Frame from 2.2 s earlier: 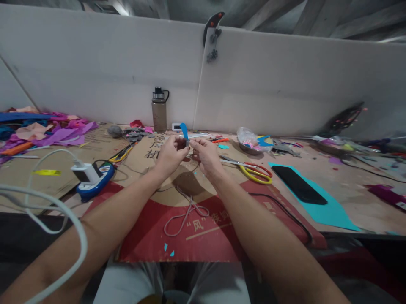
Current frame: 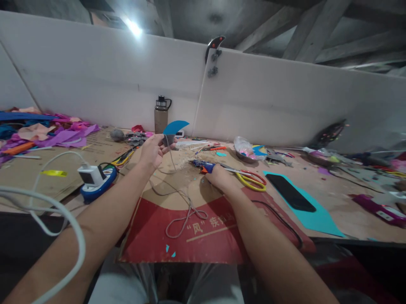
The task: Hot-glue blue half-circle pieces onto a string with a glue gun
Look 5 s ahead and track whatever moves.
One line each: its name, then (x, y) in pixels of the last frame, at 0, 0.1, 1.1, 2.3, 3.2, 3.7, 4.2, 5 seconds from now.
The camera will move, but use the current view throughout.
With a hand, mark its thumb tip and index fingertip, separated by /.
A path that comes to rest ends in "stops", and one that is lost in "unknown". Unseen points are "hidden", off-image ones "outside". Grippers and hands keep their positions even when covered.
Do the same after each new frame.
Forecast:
blue half-circle piece with gray base: (174, 129) (174, 130) (185, 136) (184, 136) (182, 134) (184, 135) (185, 136) (182, 132)
blue hot glue gun: (205, 166) (207, 165) (206, 147) (202, 149) (207, 148) (203, 149) (202, 149) (209, 147)
left hand: (164, 135)/(166, 135) (164, 135)/(166, 136) (178, 138)/(175, 141) (178, 141)/(175, 141) (176, 138)/(173, 138) (178, 140)/(174, 140) (178, 140)/(175, 141) (175, 137)/(170, 137)
right hand: (205, 173)/(207, 173) (207, 172)/(208, 172) (201, 159)/(201, 151) (200, 161)/(199, 154) (203, 159)/(204, 150) (200, 161)/(200, 152) (198, 161)/(198, 151) (203, 158)/(205, 150)

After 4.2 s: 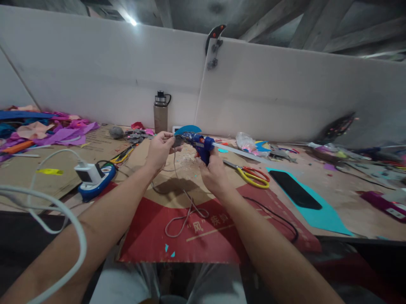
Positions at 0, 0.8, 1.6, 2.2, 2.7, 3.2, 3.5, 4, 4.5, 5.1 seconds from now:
blue half-circle piece with gray base: (184, 132) (181, 128) (183, 135) (186, 133) (186, 134) (187, 135) (190, 136) (191, 136) (190, 137) (190, 139)
blue hot glue gun: (202, 145) (209, 143) (219, 164) stops
left hand: (177, 136)/(174, 137) (174, 134)/(169, 134) (175, 140)/(177, 139) (178, 137)/(176, 138) (178, 135)/(176, 139) (178, 136)/(175, 138) (180, 137)/(177, 139) (181, 137)/(178, 139) (179, 139)/(182, 139) (192, 150)/(194, 146)
right hand: (198, 158)/(198, 147) (204, 155)/(206, 146) (178, 142)/(181, 142) (183, 144)/(179, 142) (185, 147)/(176, 141) (191, 141)/(191, 142) stops

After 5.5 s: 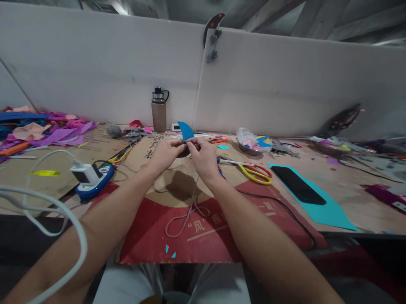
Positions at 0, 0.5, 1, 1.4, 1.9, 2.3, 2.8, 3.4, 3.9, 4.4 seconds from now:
blue half-circle piece with gray base: (187, 134) (184, 138) (172, 132) (162, 130) (175, 136) (180, 138) (171, 134) (162, 133) (163, 136) (166, 133)
blue hot glue gun: (218, 160) (218, 160) (218, 160) (218, 160) (218, 160) (218, 160) (218, 160) (206, 161) (197, 130) (190, 140)
left hand: (190, 146)/(191, 148) (190, 147)/(188, 148) (174, 137)/(171, 137) (163, 134)/(161, 134) (176, 141)/(174, 140) (180, 144)/(179, 143) (172, 139)/(169, 140) (166, 137)/(162, 139) (166, 139)/(164, 142) (168, 138)/(166, 141)
right hand: (189, 142)/(186, 142) (190, 144)/(186, 145) (185, 146)/(181, 148) (182, 155)/(179, 161) (190, 144)/(191, 140) (194, 144)/(191, 146) (205, 146)/(203, 151) (209, 165)/(210, 164) (195, 144)/(197, 136) (192, 148)/(192, 144)

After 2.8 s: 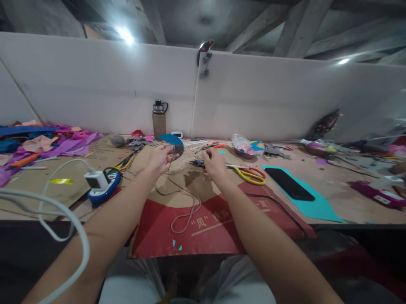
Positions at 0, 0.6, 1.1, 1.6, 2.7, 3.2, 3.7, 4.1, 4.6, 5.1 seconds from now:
blue hot glue gun: (200, 164) (206, 164) (202, 138) (196, 145) (194, 147) stops
right hand: (204, 152)/(202, 156) (208, 169)/(209, 168) (195, 150)/(196, 142) (192, 154)/(192, 150) (192, 157)/(192, 149) (190, 158)/(190, 149) (193, 157)/(193, 147) (193, 156)/(194, 147) (194, 156)/(195, 147) (191, 157)/(191, 147)

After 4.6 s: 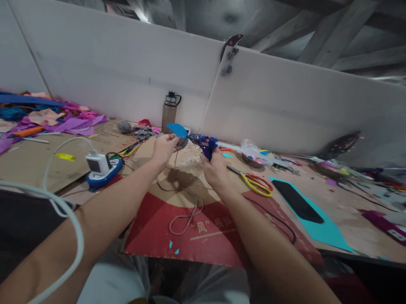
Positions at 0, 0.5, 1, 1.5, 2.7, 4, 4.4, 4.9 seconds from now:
blue half-circle piece with gray base: (179, 133) (180, 133) (179, 133) (178, 133) (192, 138) stops
blue hot glue gun: (206, 144) (203, 145) (207, 144) (211, 146) (209, 162) stops
left hand: (180, 138)/(179, 140) (182, 138)/(181, 142) (180, 137)/(179, 139) (179, 138)/(178, 139) (191, 142)/(190, 143) (192, 144)/(191, 143) (190, 147)/(192, 145) (192, 143)/(193, 142)
right hand: (202, 154)/(204, 144) (199, 155)/(201, 144) (203, 154)/(205, 146) (204, 154)/(206, 151) (202, 145)/(201, 146) (204, 144)/(205, 148) (199, 146)/(200, 149) (202, 146)/(203, 148)

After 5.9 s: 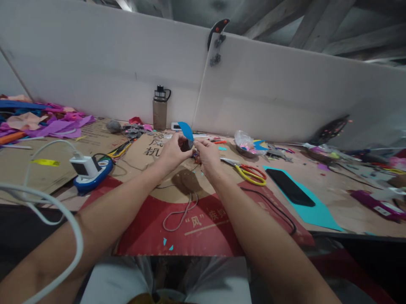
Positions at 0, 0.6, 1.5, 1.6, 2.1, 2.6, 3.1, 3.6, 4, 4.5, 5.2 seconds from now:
blue half-circle piece with gray base: (187, 134) (196, 135) (193, 136) (188, 133) (172, 122) (174, 124) (171, 124) (179, 129) stops
blue hot glue gun: (196, 158) (196, 158) (196, 158) (196, 158) (201, 158) (200, 156) (217, 136) (207, 138) (204, 139) stops
left hand: (193, 151)/(187, 141) (192, 144)/(190, 140) (185, 137)/(182, 139) (181, 134)/(178, 136) (163, 126)/(161, 126) (164, 128)/(162, 129) (163, 129)/(161, 129) (172, 132)/(169, 133) (175, 132)/(172, 133) (174, 131)/(171, 133) (172, 130)/(170, 132)
right hand: (193, 140)/(192, 142) (193, 139)/(192, 140) (192, 140)/(191, 142) (192, 141)/(191, 144) (197, 149)/(197, 158) (203, 159)/(204, 162) (212, 143)/(213, 143) (200, 149)/(201, 139) stops

